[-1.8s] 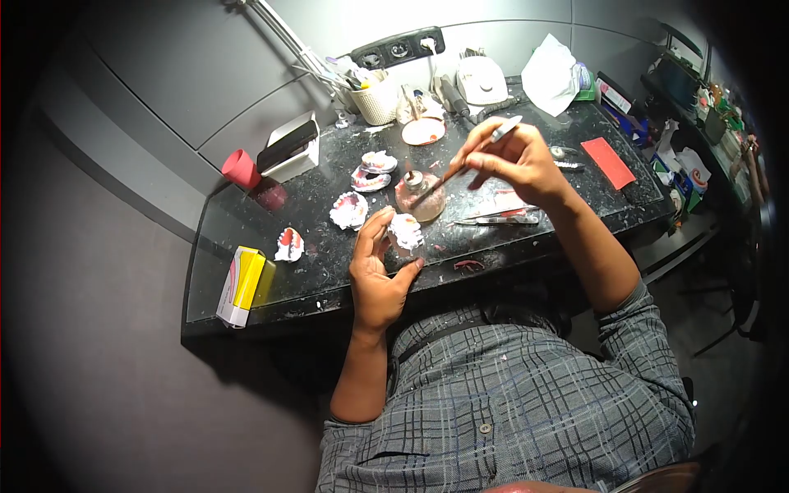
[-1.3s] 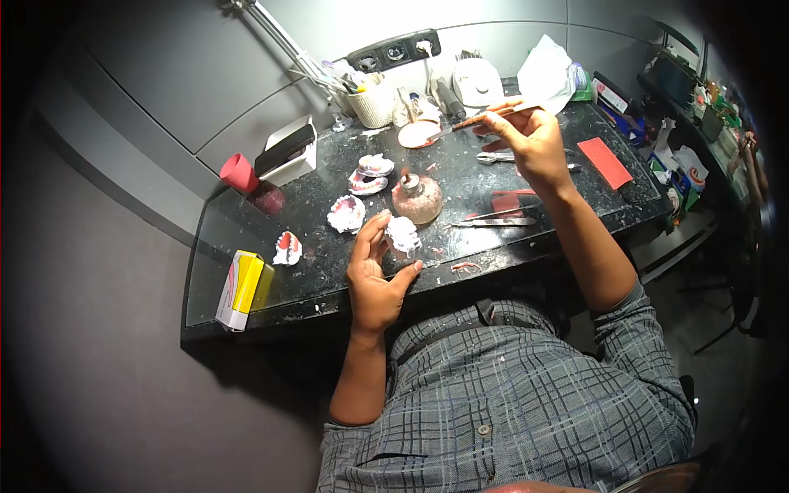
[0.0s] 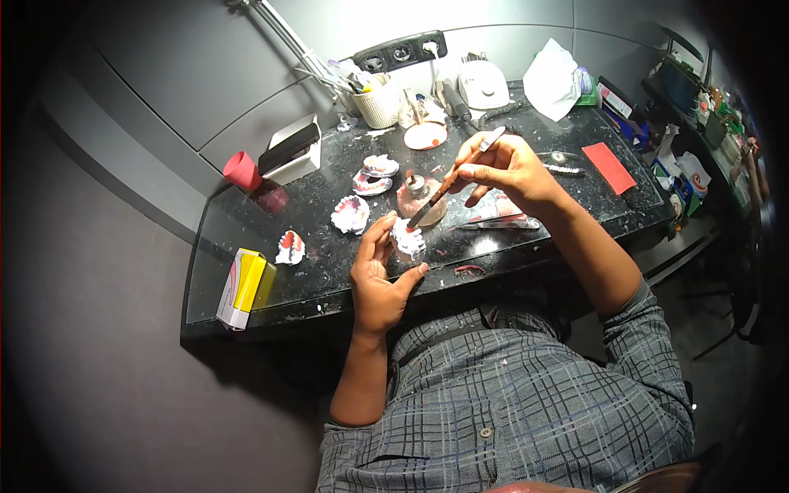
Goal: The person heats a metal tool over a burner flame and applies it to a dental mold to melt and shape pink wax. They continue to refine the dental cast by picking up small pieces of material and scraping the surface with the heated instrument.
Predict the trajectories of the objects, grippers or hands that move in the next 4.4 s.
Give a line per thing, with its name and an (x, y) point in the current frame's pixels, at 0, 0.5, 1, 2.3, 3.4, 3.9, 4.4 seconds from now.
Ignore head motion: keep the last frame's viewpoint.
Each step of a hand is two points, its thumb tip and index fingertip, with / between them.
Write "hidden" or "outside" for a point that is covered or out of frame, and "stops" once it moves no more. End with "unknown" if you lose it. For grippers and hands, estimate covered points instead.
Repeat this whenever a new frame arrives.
metal wax knife with brown handle: (455, 177) (453, 177) (456, 178) (488, 121) (454, 178) stops
right hand: (466, 165)/(460, 160) (462, 167)/(459, 161) (467, 171)/(459, 163) (500, 116)/(496, 109) (465, 167)/(461, 160) stops

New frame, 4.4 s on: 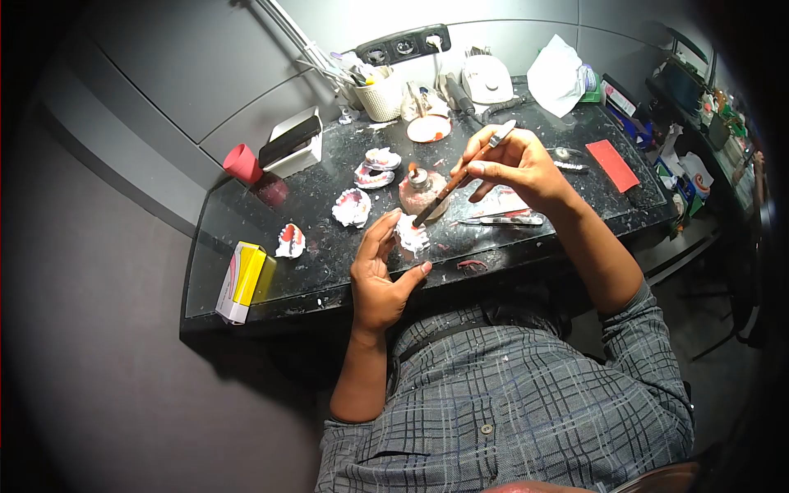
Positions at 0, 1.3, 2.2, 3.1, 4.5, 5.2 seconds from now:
metal wax knife with brown handle: (462, 174) (464, 175) (469, 173) (463, 164) (463, 172) (494, 113)
right hand: (474, 164)/(467, 156) (472, 165)/(467, 157) (479, 159)/(473, 153) (476, 149)/(469, 148) (470, 163)/(466, 157) (500, 109)/(496, 104)

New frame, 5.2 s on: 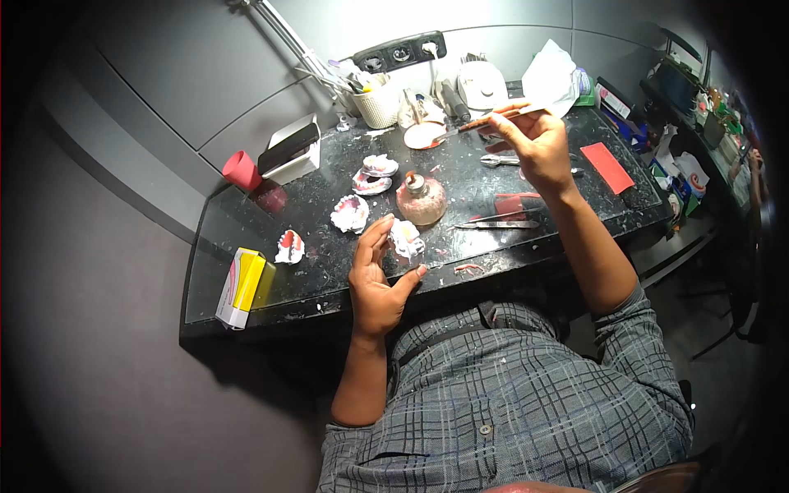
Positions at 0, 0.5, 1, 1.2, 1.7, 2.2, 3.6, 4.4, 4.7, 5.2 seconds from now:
metal wax knife with brown handle: (488, 120) (471, 142) (452, 180) (453, 181) (458, 183) (458, 181) (484, 122) (456, 180) stops
right hand: (494, 115)/(491, 111) (477, 136)/(471, 134) (462, 171)/(456, 163) (462, 174)/(456, 165) (467, 174)/(460, 165) (470, 175)/(462, 162) (495, 117)/(491, 111) (465, 171)/(459, 163) stops

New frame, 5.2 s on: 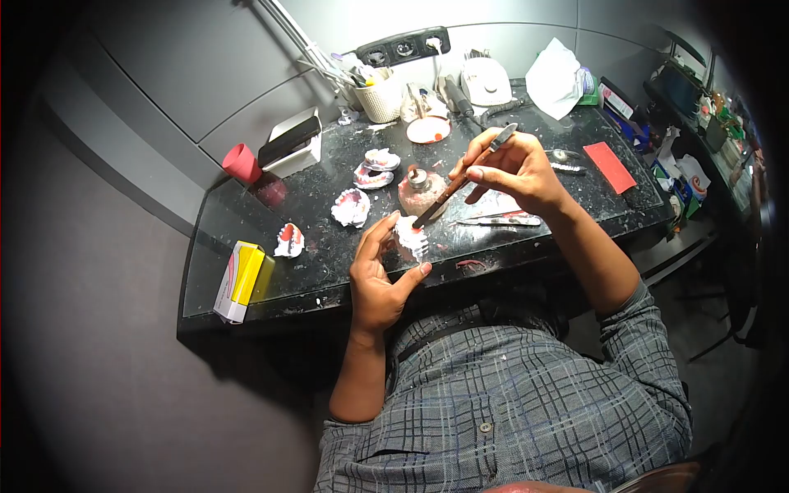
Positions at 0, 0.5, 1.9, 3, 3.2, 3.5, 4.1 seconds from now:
metal wax knife with brown handle: (465, 175) (466, 175) (476, 137) (459, 174) (458, 171) (459, 170) (476, 140)
right hand: (475, 167)/(466, 157) (476, 167)/(467, 157) (484, 127)/(479, 125) (467, 161)/(461, 161) (467, 160)/(462, 158) (467, 158)/(461, 157) (484, 131)/(476, 131)

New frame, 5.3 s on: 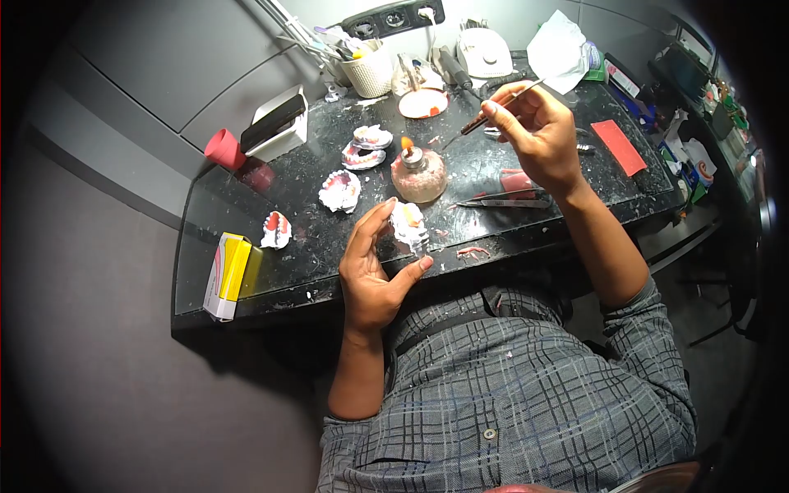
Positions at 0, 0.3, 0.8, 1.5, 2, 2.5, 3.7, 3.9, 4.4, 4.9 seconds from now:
white plaster dental cast with pink wax: (408, 228) (409, 228) (432, 284) (428, 317) (402, 212) (405, 216) (394, 217) stops
metal wax knife with brown handle: (491, 112) (487, 119) (493, 117) (506, 95) (495, 90) (463, 142) (491, 94) (483, 107) (461, 151) (491, 92)
left hand: (427, 257)/(390, 200) (427, 259)/(389, 202) (457, 326)/(417, 249) (456, 370)/(419, 284) (418, 233)/(385, 184) (417, 235)/(390, 191) (410, 245)/(377, 185) (413, 246)/(379, 186) stops
right hand: (487, 104)/(491, 102) (486, 108)/(490, 107) (491, 107)/(495, 104) (512, 92)/(510, 83) (503, 86)/(501, 78) (475, 129)/(467, 119) (503, 90)/(500, 80) (502, 97)/(492, 89) (478, 142)/(463, 131) (506, 90)/(499, 80)

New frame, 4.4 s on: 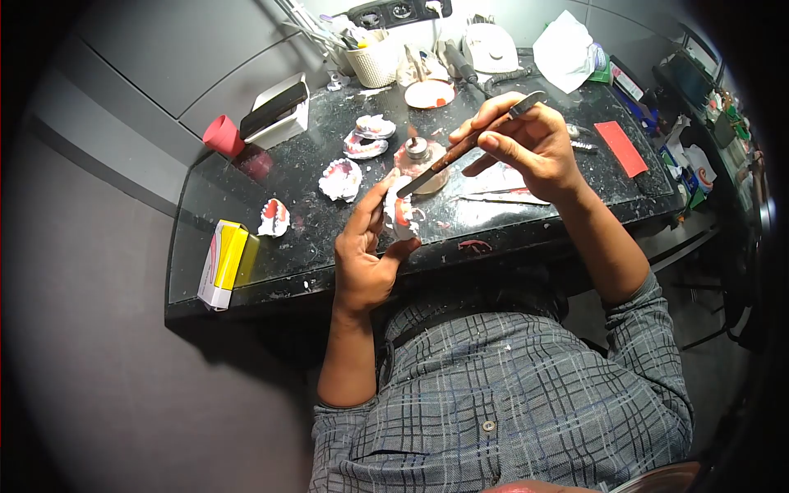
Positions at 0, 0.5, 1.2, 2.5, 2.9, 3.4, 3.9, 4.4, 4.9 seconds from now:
metal wax knife with brown handle: (470, 142) (501, 86) (483, 99) (480, 101) (468, 140) (477, 125) (510, 83) (502, 84) (470, 142)
left hand: (421, 237)/(392, 177) (419, 238)/(387, 173) (415, 235)/(385, 173) (419, 237)/(387, 173) (421, 232)/(389, 173) (420, 234)/(389, 175) (411, 226)/(370, 190) (410, 224)/(380, 201) (408, 227)/(388, 203)
right hand: (487, 133)/(472, 122) (517, 84)/(510, 75) (495, 90)/(487, 81) (491, 96)/(483, 87) (483, 132)/(471, 121) (493, 115)/(483, 107) (519, 79)/(519, 71) (515, 79)/(513, 69) (482, 130)/(472, 119)

